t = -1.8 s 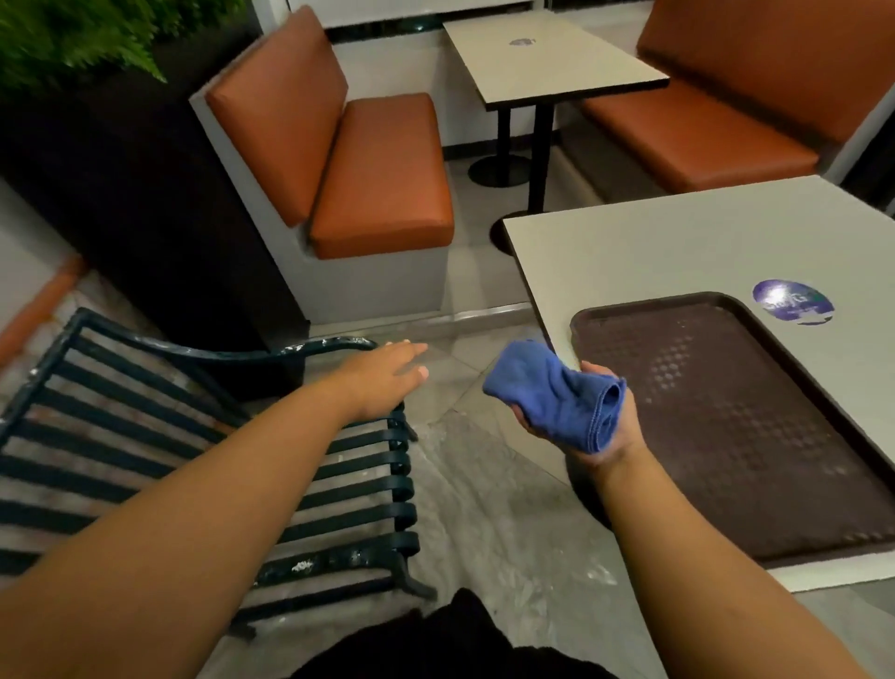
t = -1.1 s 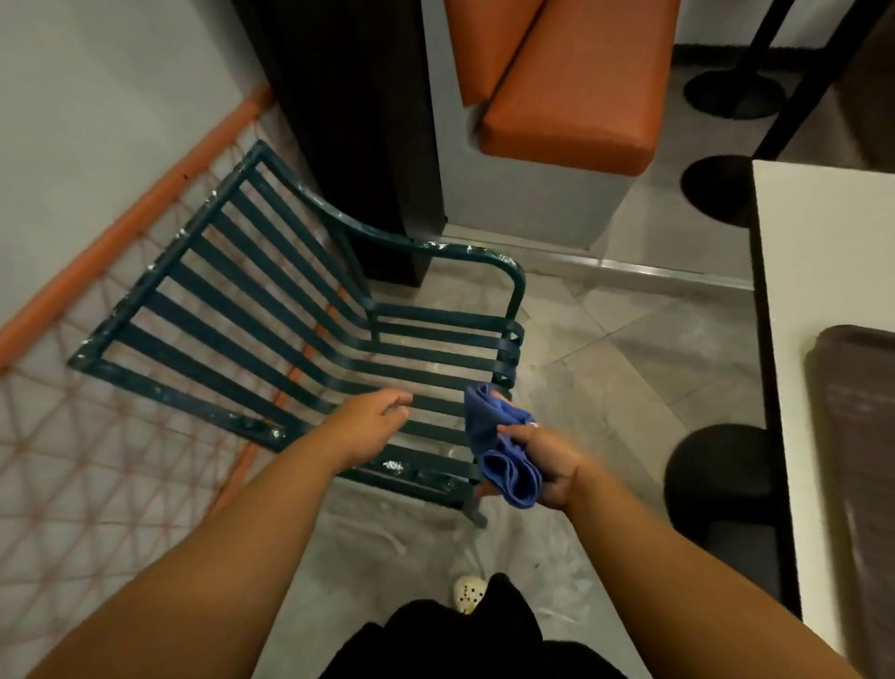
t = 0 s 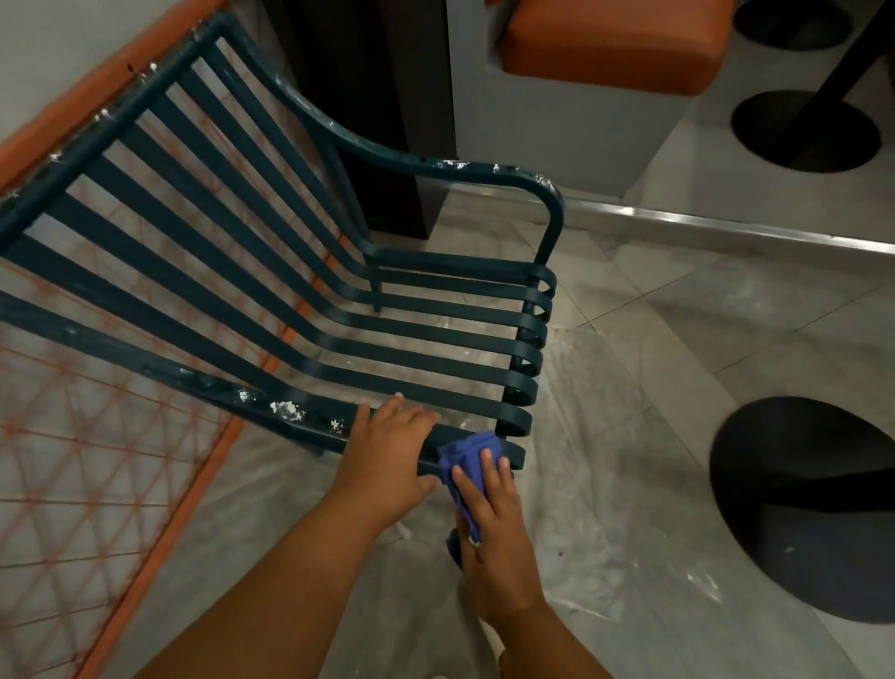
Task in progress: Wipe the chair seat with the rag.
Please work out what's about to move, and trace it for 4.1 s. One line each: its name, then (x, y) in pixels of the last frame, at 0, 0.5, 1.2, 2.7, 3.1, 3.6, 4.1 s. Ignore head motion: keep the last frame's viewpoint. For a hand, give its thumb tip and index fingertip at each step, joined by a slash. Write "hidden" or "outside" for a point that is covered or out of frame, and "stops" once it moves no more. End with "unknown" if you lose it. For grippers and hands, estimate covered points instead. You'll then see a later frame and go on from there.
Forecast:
blue cloth rag: (471, 466) (503, 482) (490, 507) (442, 428) (431, 433) (385, 434) (391, 434)
left hand: (447, 467)/(442, 398) (451, 454)/(446, 433) (444, 454)/(445, 430) (392, 454)/(358, 406) (380, 458)/(349, 414) (373, 468)/(348, 419) (371, 463)/(350, 403)
right hand: (458, 515)/(458, 459) (494, 481)/(506, 447) (508, 468)/(498, 466) (441, 464)/(441, 424) (405, 463)/(414, 417) (382, 458)/(377, 413) (405, 474)/(384, 430)

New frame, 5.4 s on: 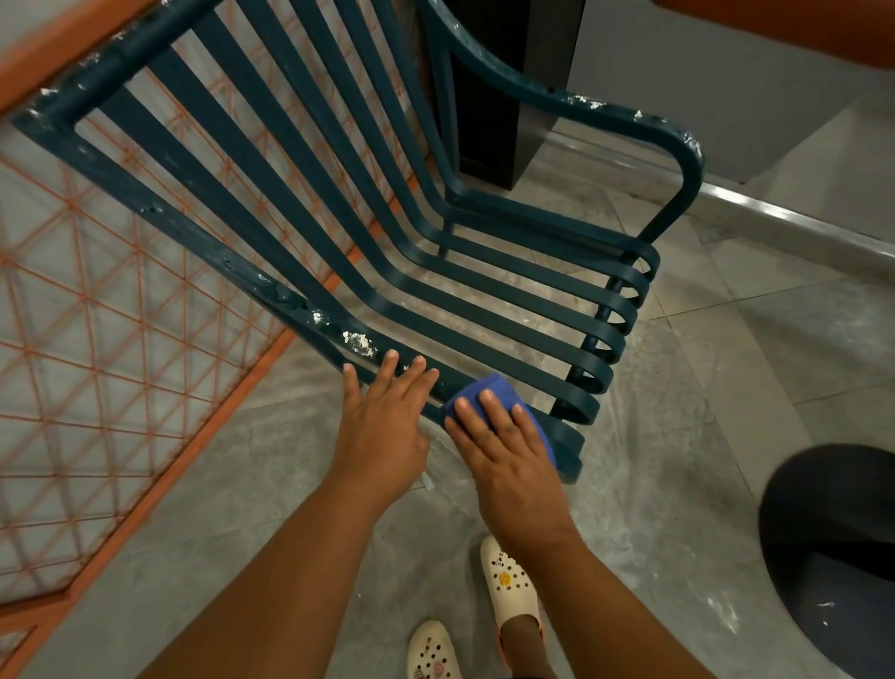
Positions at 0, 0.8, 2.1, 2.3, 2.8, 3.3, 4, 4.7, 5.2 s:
blue cloth rag: (496, 406) (489, 396) (448, 380) (442, 379) (405, 361) (400, 356) (392, 349) (375, 338) (348, 322)
left hand: (425, 413)/(434, 350) (421, 410)/(431, 349) (473, 416)/(470, 392) (467, 400)/(450, 380) (433, 387)/(416, 362) (417, 388)/(411, 366) (403, 382)/(406, 361) (386, 380)/(384, 350) (362, 370)/(361, 342)
right hand: (484, 467)/(453, 413) (476, 455)/(462, 401) (511, 358)/(508, 344) (500, 364)/(498, 345) (472, 422)/(471, 391) (458, 396)/(454, 388) (453, 393)/(448, 380) (424, 379)/(425, 365) (418, 371)/(420, 360)

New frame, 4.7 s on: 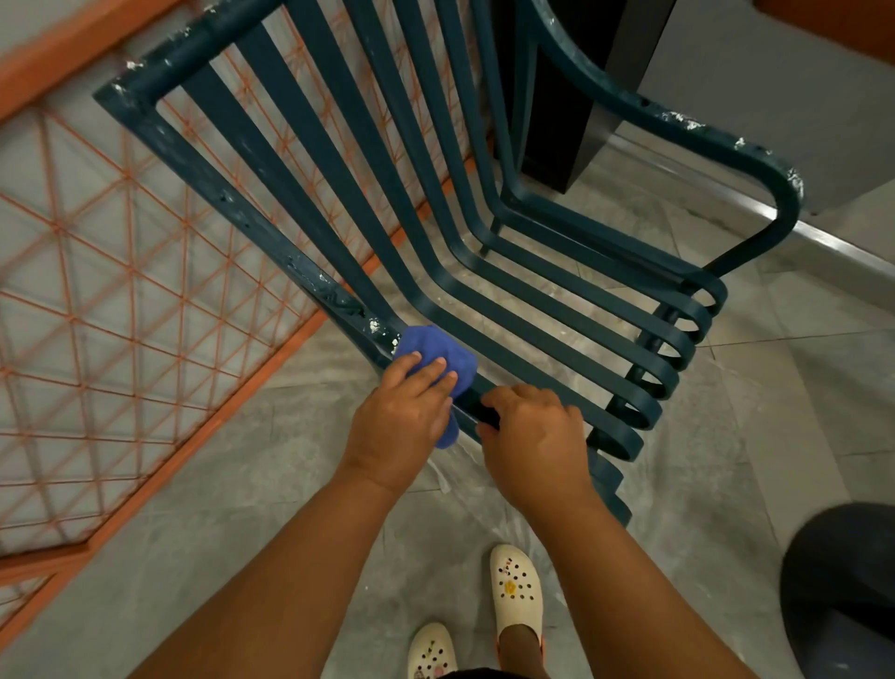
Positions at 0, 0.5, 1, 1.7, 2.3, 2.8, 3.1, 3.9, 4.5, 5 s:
blue cloth rag: (436, 361) (408, 340) (435, 365) (421, 354) (411, 342) (403, 334) (404, 337) (387, 322) (363, 305) (347, 293)
left hand: (443, 407)/(445, 377) (417, 391)/(419, 363) (451, 398)/(449, 378) (442, 390)/(437, 365) (440, 400)/(440, 372) (426, 368)/(425, 347) (431, 384)/(431, 328) (400, 392)/(407, 353) (367, 362)/(373, 324) (361, 367)/(366, 323)
right hand: (486, 414)/(487, 397) (480, 405)/(481, 391) (479, 413)/(480, 400) (481, 412)/(480, 397) (479, 424)/(482, 404) (479, 424)/(483, 400) (479, 416)/(481, 393) (439, 381)/(443, 364) (428, 380)/(427, 358) (427, 378)/(425, 348)

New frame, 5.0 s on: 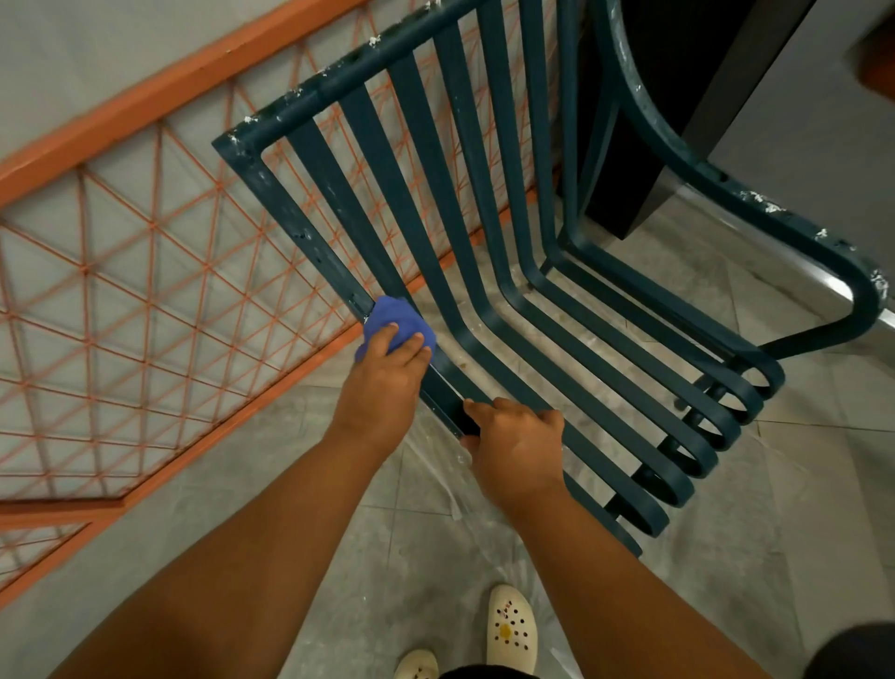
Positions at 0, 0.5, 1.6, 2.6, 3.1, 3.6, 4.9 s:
blue cloth rag: (397, 328) (407, 338) (372, 298) (386, 310) (368, 291) (388, 311) (362, 288)
left hand: (399, 399)/(410, 359) (412, 393)/(426, 362) (355, 376)/(378, 332) (396, 365)/(399, 335) (378, 350)/(381, 316) (403, 371)/(405, 338) (367, 347)/(380, 312)
right hand: (461, 427)/(464, 396) (466, 435)/(461, 402) (436, 396)/(434, 361) (439, 406)/(462, 372) (440, 405)/(461, 366) (426, 388)/(427, 354) (423, 388)/(421, 357)

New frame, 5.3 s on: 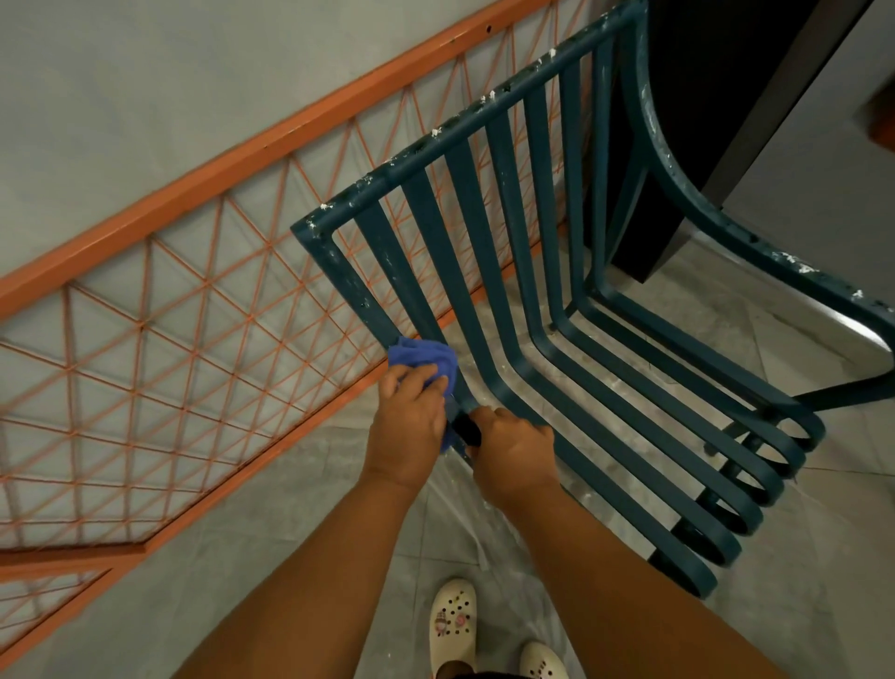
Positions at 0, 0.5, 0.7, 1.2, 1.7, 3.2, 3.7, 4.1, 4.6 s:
blue cloth rag: (424, 368) (414, 349) (393, 322) (401, 330) (369, 295) (337, 241) (386, 306) (382, 310) (378, 325)
left hand: (437, 406)/(437, 384) (415, 409)/(429, 374) (394, 378)/(404, 342) (395, 404)/(410, 360) (379, 352)/(387, 317) (346, 275)/(353, 259) (395, 352)/(400, 331) (359, 330)/(385, 307) (312, 243)/(295, 213)
right hand: (472, 443)/(469, 417) (470, 441)/(468, 411) (470, 440)/(468, 410) (436, 401)/(442, 382) (441, 395)/(440, 378) (430, 394)/(438, 372) (437, 376)/(435, 351) (375, 350)/(379, 321) (372, 322)/(392, 308)

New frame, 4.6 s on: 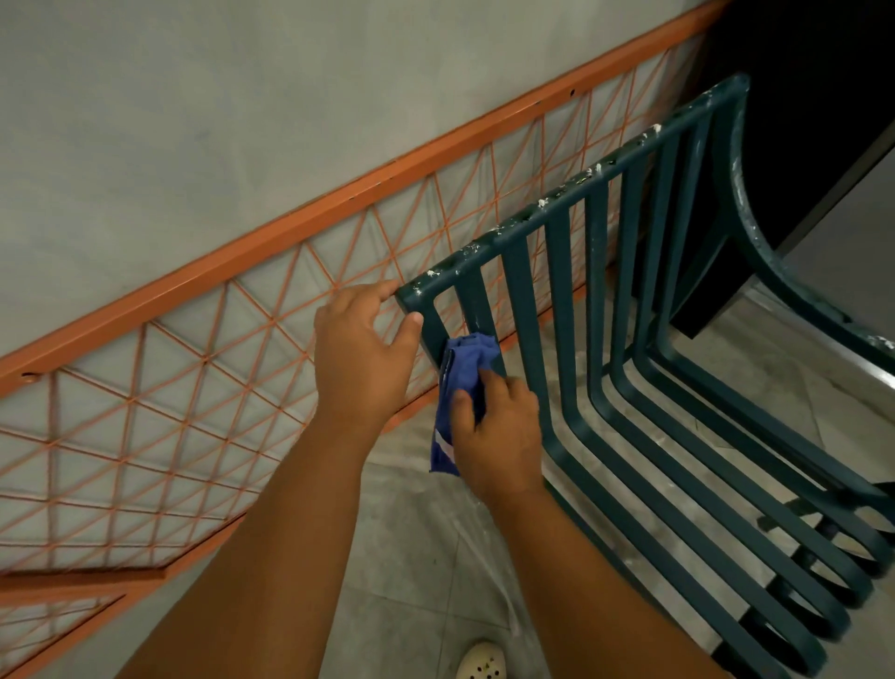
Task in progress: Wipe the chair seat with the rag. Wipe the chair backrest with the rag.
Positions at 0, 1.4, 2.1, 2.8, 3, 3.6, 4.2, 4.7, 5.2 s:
blue cloth rag: (463, 392) (479, 283) (440, 346) (413, 289) (416, 297) (392, 303) (435, 343) (400, 272) (427, 254)
left hand: (414, 311)/(396, 277) (416, 304)/(408, 289) (419, 306)/(405, 290) (352, 344)/(328, 291) (353, 347)/(332, 300) (334, 331)/(316, 285) (381, 283)/(397, 255) (394, 288)/(397, 304) (409, 278)/(401, 288)
right hand: (460, 390)/(475, 373) (480, 309)/(479, 274) (423, 377)/(432, 338) (402, 315)/(380, 293) (417, 335)/(381, 316) (390, 278)/(407, 285) (452, 389)/(427, 355) (415, 282)/(398, 255) (447, 280)/(428, 237)

